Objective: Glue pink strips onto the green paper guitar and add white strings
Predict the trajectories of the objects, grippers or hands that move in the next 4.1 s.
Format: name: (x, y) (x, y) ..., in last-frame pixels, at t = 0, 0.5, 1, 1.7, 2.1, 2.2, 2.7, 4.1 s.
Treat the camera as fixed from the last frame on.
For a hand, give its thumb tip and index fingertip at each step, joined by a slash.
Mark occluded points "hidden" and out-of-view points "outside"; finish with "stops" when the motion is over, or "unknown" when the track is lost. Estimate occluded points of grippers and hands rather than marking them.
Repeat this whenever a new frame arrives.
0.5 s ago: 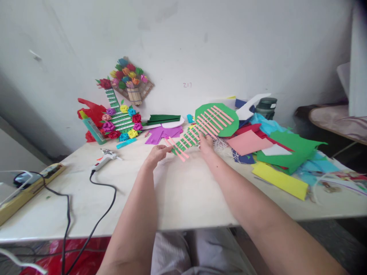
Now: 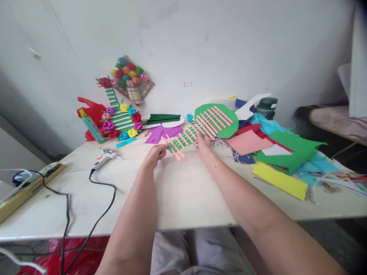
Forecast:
green paper guitar with pink strips: (206, 126) (201, 130) (198, 133) (205, 132) (205, 132) (204, 132) (203, 132) (192, 140)
white string: (189, 136) (183, 136) (178, 138) (182, 135) (182, 134) (182, 135) (181, 135) (176, 147)
left hand: (168, 144)/(163, 152) (160, 144)/(158, 149) (156, 142)/(157, 144) (157, 146)/(158, 150) (145, 142)/(139, 143) (143, 143)/(132, 143) (178, 150)/(179, 148) (163, 141)/(165, 142)
right hand: (198, 131)/(198, 136) (189, 135)/(194, 141) (185, 137)/(189, 142) (190, 134)/(191, 140) (191, 134)/(190, 140) (190, 134)/(190, 140) (189, 134)/(190, 141) (180, 136)/(181, 142)

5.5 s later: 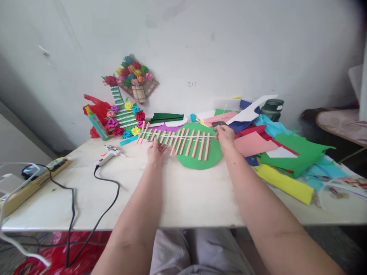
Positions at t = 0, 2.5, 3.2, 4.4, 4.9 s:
green paper guitar with pink strips: (188, 143) (176, 134) stops
left hand: (157, 139)/(159, 141) (173, 145)/(169, 138) stops

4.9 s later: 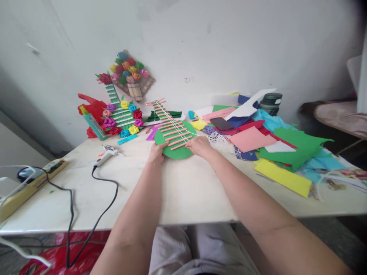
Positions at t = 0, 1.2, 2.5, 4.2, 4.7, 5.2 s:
green paper guitar with pink strips: (174, 134) (172, 132) (166, 124) (176, 123) (187, 122) (175, 122)
white string: (181, 131) (176, 128) (175, 125) (184, 126) (188, 129) (179, 130)
left hand: (170, 142)/(166, 137) (169, 140)/(166, 135) (164, 137)/(159, 130) (169, 140)/(168, 132) (177, 145)/(177, 135) (169, 141)/(168, 133)
right hand: (188, 146)/(186, 147) (182, 140)/(178, 137) (187, 133)/(186, 131) unknown

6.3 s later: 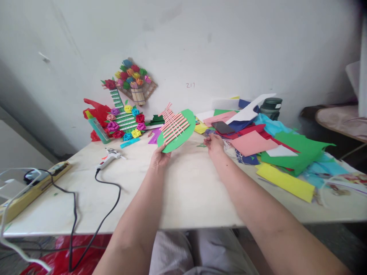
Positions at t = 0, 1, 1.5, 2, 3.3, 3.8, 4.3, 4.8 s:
green paper guitar with pink strips: (175, 128) (172, 128) (168, 126) (173, 130) (177, 132) (178, 132) (179, 134) (183, 137)
white string: (178, 133) (188, 140) (187, 145) (185, 144) (183, 139) stops
left hand: (166, 144)/(165, 136) (164, 143)/(162, 136) (166, 143)/(162, 136) (167, 144)/(166, 137) (168, 144)/(169, 138) (168, 144)/(169, 138) (169, 145)/(170, 139) (172, 146)/(173, 141)
right hand: (210, 131)/(211, 135) (209, 131)/(208, 134) (197, 140)/(198, 143) (195, 144)/(194, 144) (190, 148)/(189, 151) (191, 149)/(191, 151) (196, 145)/(197, 146) (208, 130)/(204, 137)

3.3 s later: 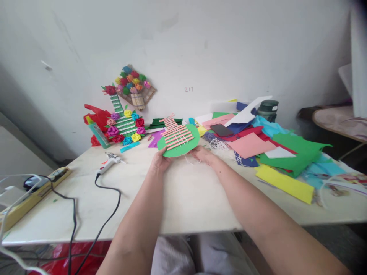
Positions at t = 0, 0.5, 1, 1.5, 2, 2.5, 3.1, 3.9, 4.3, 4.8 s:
green paper guitar with pink strips: (177, 136) (177, 136) (179, 137) (182, 140) (184, 140) (185, 134) (174, 128) (178, 131) stops
white string: (182, 143) (182, 142) (182, 140) (184, 142) (186, 142) (186, 137) (179, 141) (181, 149) (180, 152) (181, 137)
left hand: (167, 147)/(168, 141) (168, 147)/(168, 141) (169, 148)/(169, 142) (171, 150)/(173, 144) (169, 147)/(172, 143) (175, 152)/(175, 147) (170, 148)/(170, 143) (168, 148)/(171, 142) (170, 148)/(172, 144) (174, 150)/(173, 146)
right hand: (189, 152)/(188, 154) (190, 152)/(190, 154) (195, 148)/(196, 149) (207, 133)/(203, 140) (202, 140)/(201, 141) (206, 134)/(203, 139) (194, 144)/(193, 145) (185, 147)/(183, 151) (185, 149)/(183, 150) (183, 151)/(185, 155)

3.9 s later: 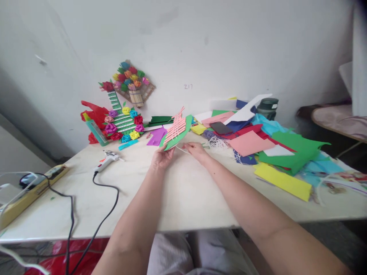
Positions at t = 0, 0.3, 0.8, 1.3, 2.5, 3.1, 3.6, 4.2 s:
green paper guitar with pink strips: (177, 129) (178, 130) (177, 129) (179, 126) (181, 124) (184, 124) (185, 124) (187, 125)
white string: (179, 147) (179, 149) (180, 135) hidden (181, 125) (184, 125) stops
left hand: (167, 145)/(170, 140) (169, 146)/(171, 142) (172, 147)/(172, 143) (175, 147)/(176, 143) (177, 150)/(176, 141) stops

